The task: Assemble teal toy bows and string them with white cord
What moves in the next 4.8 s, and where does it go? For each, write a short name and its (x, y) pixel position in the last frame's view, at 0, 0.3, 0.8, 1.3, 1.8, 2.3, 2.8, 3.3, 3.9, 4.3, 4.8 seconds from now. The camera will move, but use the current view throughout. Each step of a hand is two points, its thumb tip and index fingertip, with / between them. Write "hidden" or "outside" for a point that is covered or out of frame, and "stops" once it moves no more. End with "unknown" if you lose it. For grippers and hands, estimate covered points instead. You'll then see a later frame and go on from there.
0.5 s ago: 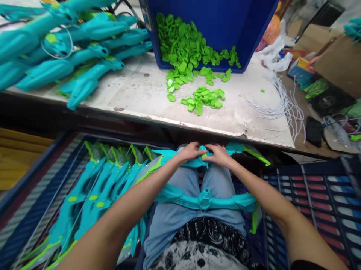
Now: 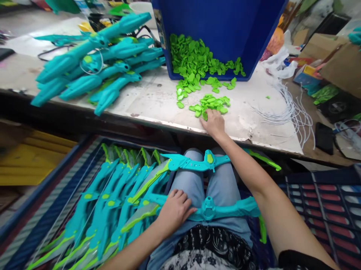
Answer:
teal toy bow with green tips: (208, 209) (205, 208) (214, 204) (213, 204) (213, 204) (214, 204) (214, 214) (213, 206) stops
small green plastic cap: (205, 116) (221, 125) (229, 130) (215, 204) (215, 203) (214, 202) (214, 208) hidden hidden hidden hidden
small green plastic cap: hidden hidden hidden hidden hidden hidden (224, 110) (234, 127) (214, 208) (214, 208) (214, 215)
left hand: (194, 209)/(188, 208) (195, 205)/(195, 201) (217, 200)/(213, 194) (215, 196)/(213, 197) (219, 200)/(212, 198) (214, 202)/(212, 188) (211, 234)/(214, 200) (216, 196)/(203, 202) (216, 197)/(211, 202) (219, 206)/(212, 202) (218, 212)/(213, 206)
right hand: (201, 116)/(205, 113) (221, 122)/(217, 123) (225, 131)/(226, 129) (215, 216)/(212, 209) (214, 208)/(214, 196) (216, 189)/(214, 179) (226, 114)/(222, 108) (232, 131)/(232, 125) (215, 217)/(211, 209) (212, 213)/(213, 197) (213, 221)/(211, 205)

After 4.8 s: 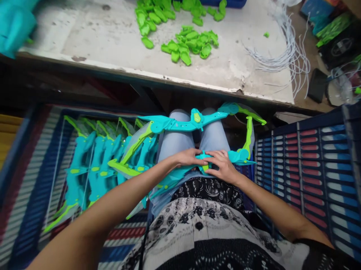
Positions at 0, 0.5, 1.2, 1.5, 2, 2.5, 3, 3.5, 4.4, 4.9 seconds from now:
teal toy bow with green tips: (196, 120) (196, 120) (196, 120) (195, 119) (202, 131) (202, 130) (202, 132) (202, 131) (201, 137) (193, 130)
teal toy bow with green tips: (204, 164) (206, 165) (199, 164) (200, 164) (200, 164) (200, 164) (200, 164) (200, 164) (196, 167) (195, 167)
small green plastic cap: (197, 118) (197, 118) (197, 118) (196, 116) hidden hidden hidden hidden hidden (194, 128)
small green plastic cap: hidden hidden (205, 48) (228, 70) (228, 85) (226, 81) (205, 131) (203, 134) (203, 141) hidden
left hand: (209, 164)/(204, 161) (204, 171)/(207, 161) (196, 159)/(200, 149) (192, 127)/(198, 115) (205, 129)/(199, 130) (203, 127)/(199, 129) (206, 125)/(202, 128) (205, 128)/(202, 129) (207, 138)/(201, 136) (202, 143)/(207, 134)
right hand: (204, 172)/(202, 160) (207, 170)/(203, 154) (200, 46)/(204, 37) (219, 67)/(219, 64) (227, 87)/(230, 87) (228, 86)/(222, 81) (207, 136)/(204, 133) (202, 137)/(202, 132) (246, 152)/(245, 146) (248, 161)/(242, 152)

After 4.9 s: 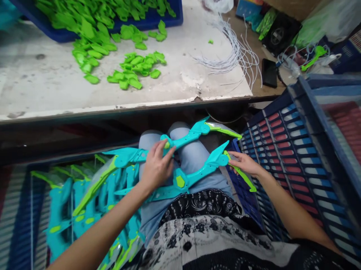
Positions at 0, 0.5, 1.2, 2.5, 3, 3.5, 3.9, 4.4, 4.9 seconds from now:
teal toy bow with green tips: (180, 182) (181, 179) (179, 179) (169, 175) (167, 176) (167, 176) (168, 175) (168, 175) (169, 184)
small green plastic cap: (180, 181) hidden hidden hidden (167, 174) (167, 174) (168, 174) (168, 174) (167, 180)
white cord: hidden hidden hidden hidden (254, 121) (247, 123) (243, 124) (222, 174) (188, 191)
white cord: hidden hidden hidden hidden (256, 101) (254, 104) (251, 104) (249, 109) (250, 111)
left hand: (177, 157)/(181, 147) (227, 159)/(222, 160) (222, 157)/(218, 156) (186, 170)/(186, 164) (228, 172)/(228, 174) (239, 164)/(239, 163) (245, 161)/(246, 164) (197, 185)/(190, 195) (137, 212)/(141, 214)
right hand: (227, 161)/(223, 153) (229, 165)/(225, 159) (224, 150)/(232, 158) (245, 96)/(248, 91) (256, 152)/(256, 155) (254, 159)/(249, 159) (250, 161)/(246, 159) (249, 160)/(246, 159) (252, 161)/(251, 161)

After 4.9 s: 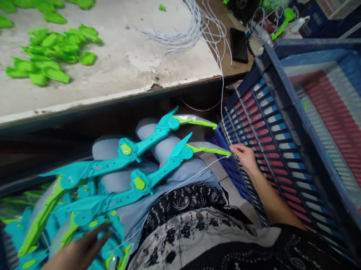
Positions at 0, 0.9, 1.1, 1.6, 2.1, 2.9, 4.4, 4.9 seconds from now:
teal toy bow with green tips: (127, 151) (127, 151) (126, 150) (125, 151) (126, 150) (133, 141) (45, 186) (28, 203)
white cord: (222, 94) (221, 85) (221, 83) (217, 92) (144, 158) (84, 185) (31, 202) outside
left hand: (108, 230)/(117, 229) (196, 132)/(198, 132) (206, 132)/(209, 130) (202, 133)/(199, 135) unknown
right hand: (230, 147)/(231, 147) (217, 120)/(216, 121) (217, 122)/(215, 122) (212, 129)/(213, 119) (214, 128)/(218, 114) (123, 151)/(98, 149) outside outside

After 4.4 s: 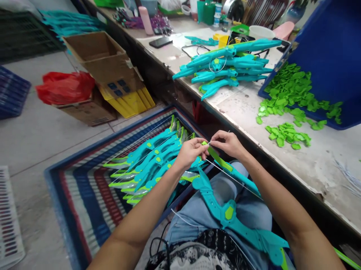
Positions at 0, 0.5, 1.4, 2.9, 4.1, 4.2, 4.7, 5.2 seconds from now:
teal toy bow with green tips: (251, 186) (250, 190) (261, 195) (259, 201) (252, 200) stops
teal toy bow with green tips: (228, 215) (228, 215) (228, 215) (228, 215) (236, 231) (238, 232) (235, 235) (227, 237)
white cord: (189, 224) (189, 224) (189, 224) (189, 224) (199, 248) (200, 246) (200, 242) (197, 245)
white cord: (240, 182) (222, 130) (273, 198) (256, 215) (207, 181) (207, 181) (207, 181) hidden
left hand: (213, 146)/(208, 143) (210, 144)/(212, 144) (215, 137)/(212, 139) (188, 154)/(190, 151) (173, 171)/(170, 174) (174, 168)/(170, 172) (173, 167)/(170, 164) (169, 169)/(170, 166)
right hand: (211, 141)/(212, 143) (238, 109)/(237, 111) (214, 137)/(210, 134) (213, 149)/(210, 150) (184, 184)/(182, 174) (183, 184)/(182, 174) (182, 186)/(180, 176) (172, 166)/(172, 166)

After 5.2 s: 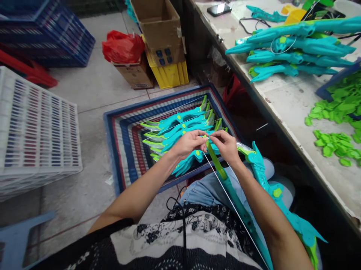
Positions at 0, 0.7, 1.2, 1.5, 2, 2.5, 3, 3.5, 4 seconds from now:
teal toy bow with green tips: (244, 214) (244, 215) (248, 215) (248, 208) (251, 208) (252, 213) (253, 220) (249, 224) (248, 218)
white cord: (232, 204) (232, 203) (238, 176) (247, 205) (250, 207) (254, 208) (248, 212) (229, 207) (242, 219)
left hand: (211, 138)/(209, 137) (213, 138)/(211, 136) (216, 140)/(219, 139) (225, 126)/(222, 127) (228, 131)/(223, 133) (223, 129)/(222, 131) (228, 137)/(223, 140) (217, 143)/(219, 143) (229, 199)/(243, 200)
right hand: (211, 137)/(210, 137) (210, 138)/(212, 141) (261, 109)/(260, 112) (217, 140)/(216, 145) (226, 130)/(223, 132) (226, 130)/(220, 131) (226, 136)/(222, 139) (226, 142)/(223, 144) (267, 194)/(271, 183)

